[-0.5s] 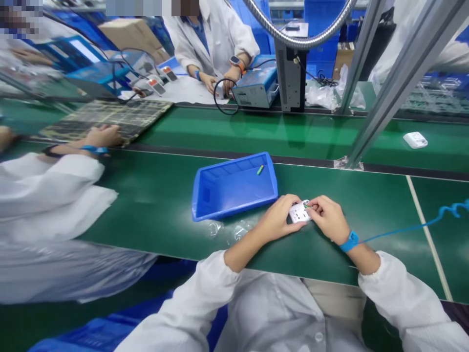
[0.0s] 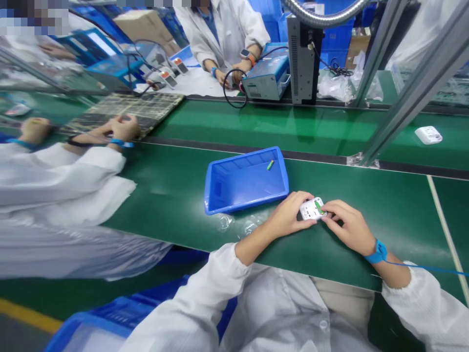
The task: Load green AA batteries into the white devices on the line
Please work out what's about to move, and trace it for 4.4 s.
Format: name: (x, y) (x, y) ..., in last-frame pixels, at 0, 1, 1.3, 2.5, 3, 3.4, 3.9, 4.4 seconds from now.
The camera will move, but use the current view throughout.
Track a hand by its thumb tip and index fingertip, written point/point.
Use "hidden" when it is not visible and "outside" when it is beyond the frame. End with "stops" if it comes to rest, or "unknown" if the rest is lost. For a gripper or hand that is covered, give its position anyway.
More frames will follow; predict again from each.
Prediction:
white device with orange trim: (312, 209) (313, 209) (315, 212) (318, 217) (317, 219) (316, 218) (318, 218) (325, 228)
green AA battery: (319, 206) (319, 207) (321, 211) (324, 215) (328, 215) (325, 214) (328, 214) (333, 221)
green AA battery: hidden (338, 234) (336, 215) (328, 215) (330, 215) (328, 213) (330, 214) (338, 222)
left hand: (315, 222)/(314, 201) (313, 219)/(315, 198) (315, 224)/(318, 202) (320, 229)/(324, 208) (322, 227)/(325, 207) (321, 227)/(325, 208) (322, 227)/(325, 207) (318, 231)/(330, 215)
right hand: (323, 217)/(317, 212) (336, 236)/(343, 231) (336, 219)/(337, 221) (326, 225)/(324, 204) (328, 222)/(324, 205) (331, 219)/(326, 202) (339, 226)/(325, 206) (324, 226)/(327, 208)

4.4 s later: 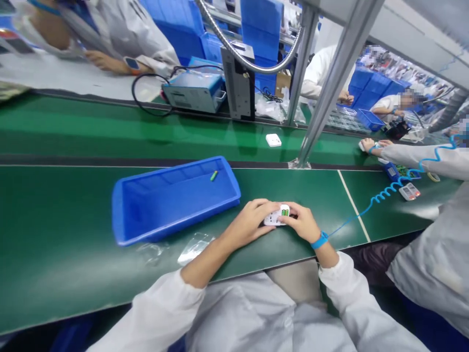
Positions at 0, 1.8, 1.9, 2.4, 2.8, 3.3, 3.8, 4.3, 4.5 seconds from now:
white device with orange trim: (278, 215) (354, 188) (356, 188) (352, 182) hidden hidden hidden hidden hidden
white device with orange trim: (273, 140) hidden hidden (269, 202) (261, 202) (254, 202) (258, 202) stops
green AA battery: (214, 176) (214, 176) (214, 176) (214, 176) (216, 173) (220, 169) (286, 200) (281, 195) (278, 193)
right hand: (277, 218)/(277, 205) (353, 200)/(353, 191) (354, 199)/(353, 191) (304, 198)/(300, 194) (211, 175)/(206, 181) (209, 173)/(207, 174) (282, 197)/(288, 198) (278, 193)/(283, 194) (277, 193)/(277, 191)

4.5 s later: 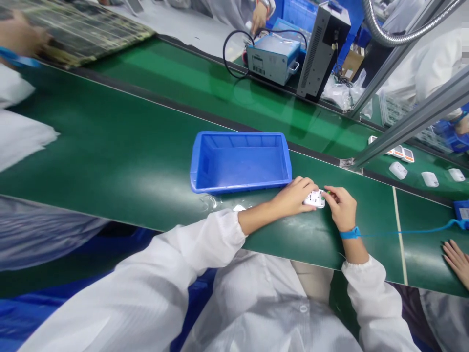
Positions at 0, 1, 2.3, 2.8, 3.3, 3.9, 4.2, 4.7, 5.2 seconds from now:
empty blue plastic tray: (241, 162) (241, 162) (192, 142) (147, 125) (141, 129) (136, 128) stops
white device with orange trim: (315, 198) (319, 200) hidden hidden (326, 195) (322, 192) stops
white device with orange trim: (398, 170) (398, 170) (398, 170) (398, 170) (398, 170) (398, 170) (398, 170) (337, 147) (336, 175)
white device with orange trim: (430, 179) (430, 179) (430, 179) (430, 179) (430, 179) (430, 179) (379, 161) (379, 166) (370, 196)
green AA battery: (323, 192) (327, 202) hidden hidden (333, 200) hidden hidden hidden hidden
left hand: (314, 209)/(318, 193) (317, 210)/(326, 188) (171, 163)/(182, 159) (138, 151)/(132, 141) (131, 151)/(129, 145) (170, 177)/(173, 163) (276, 187)/(285, 177) (327, 153)/(323, 136) (305, 176)/(304, 155)
right hand: (324, 192)/(323, 189) (328, 203)/(331, 190) unknown

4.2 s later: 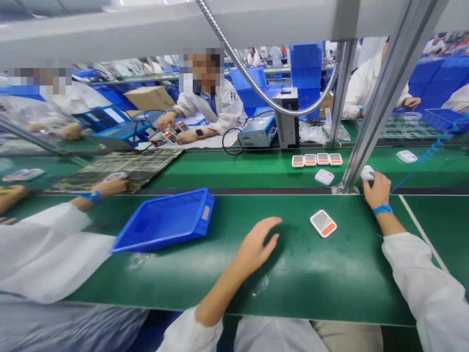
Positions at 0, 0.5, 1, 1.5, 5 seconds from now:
white device with orange trim: (324, 177) (319, 176) (301, 207) (295, 247) hidden
white device with orange trim: (367, 173) (369, 178) (363, 213) (352, 216) hidden
left hand: (274, 234)/(281, 221) (321, 182)/(312, 168) (299, 213)/(293, 194) (299, 247)/(295, 228) (138, 235)/(129, 233)
right hand: (363, 178)/(367, 173) (360, 184)/(369, 173) (355, 217)/(357, 202) (349, 220)/(351, 205) unknown

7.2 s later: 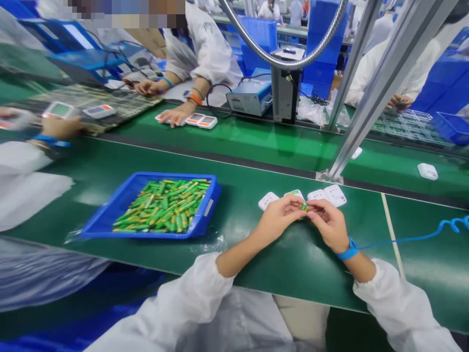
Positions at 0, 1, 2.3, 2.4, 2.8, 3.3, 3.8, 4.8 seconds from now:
white device with orange trim: (295, 196) (300, 203) (307, 216) stops
white device with orange trim: (356, 153) (356, 153) (356, 153) (356, 153) (356, 153) (356, 153) (292, 139) (300, 190)
white device with orange trim: (427, 171) (427, 171) (427, 171) (427, 171) (427, 171) (427, 171) (427, 171) (353, 165)
green AA battery: (295, 195) (297, 197) (304, 210) stops
green AA battery: (304, 206) (317, 203) (307, 212) stops
green AA battery: hidden (303, 227) (317, 255) (316, 256) (314, 251) (304, 222) hidden hidden
left hand: (308, 213)/(306, 204) (300, 227)/(304, 226) (313, 253)/(313, 246) (313, 254)/(317, 243) (313, 253)/(316, 248) (308, 233)/(302, 224) (297, 149)/(289, 135) (298, 204)/(298, 186)
right hand: (307, 213)/(305, 205) (316, 201)/(316, 198) (311, 214)/(303, 207) (309, 218)/(303, 209) (317, 216)/(309, 210) (305, 226)/(304, 225) (366, 184)/(357, 180) (347, 166)/(361, 153)

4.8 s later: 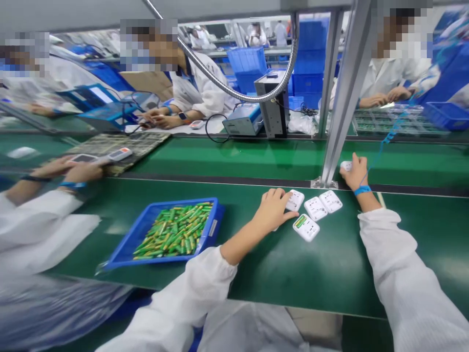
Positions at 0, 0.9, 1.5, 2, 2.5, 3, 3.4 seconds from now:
white device with orange trim: (306, 228) (326, 246) (426, 238) (427, 250) (427, 250) (427, 250) hidden
white device with orange trim: (272, 217) (272, 217) (277, 218) (272, 216) (273, 249) (266, 250) (266, 250)
white device with orange trim: (295, 200) (293, 202) (293, 202) (295, 201) (278, 223) stops
white device with orange trim: (347, 167) (349, 206) stops
green AA battery: hidden (344, 249) hidden hidden hidden (299, 230) (293, 234)
left hand: (295, 213)/(293, 196) (323, 251)/(325, 239) (279, 228)/(279, 210) (268, 227)/(274, 208) (264, 258)/(281, 240) (229, 254)/(240, 235) (199, 227)/(204, 218)
right hand: (341, 169)/(353, 154) (323, 265)/(341, 238) (419, 237)/(439, 232) (295, 211)/(293, 192) (293, 224)/(282, 220) (294, 236)/(299, 224) (289, 239)/(294, 227)

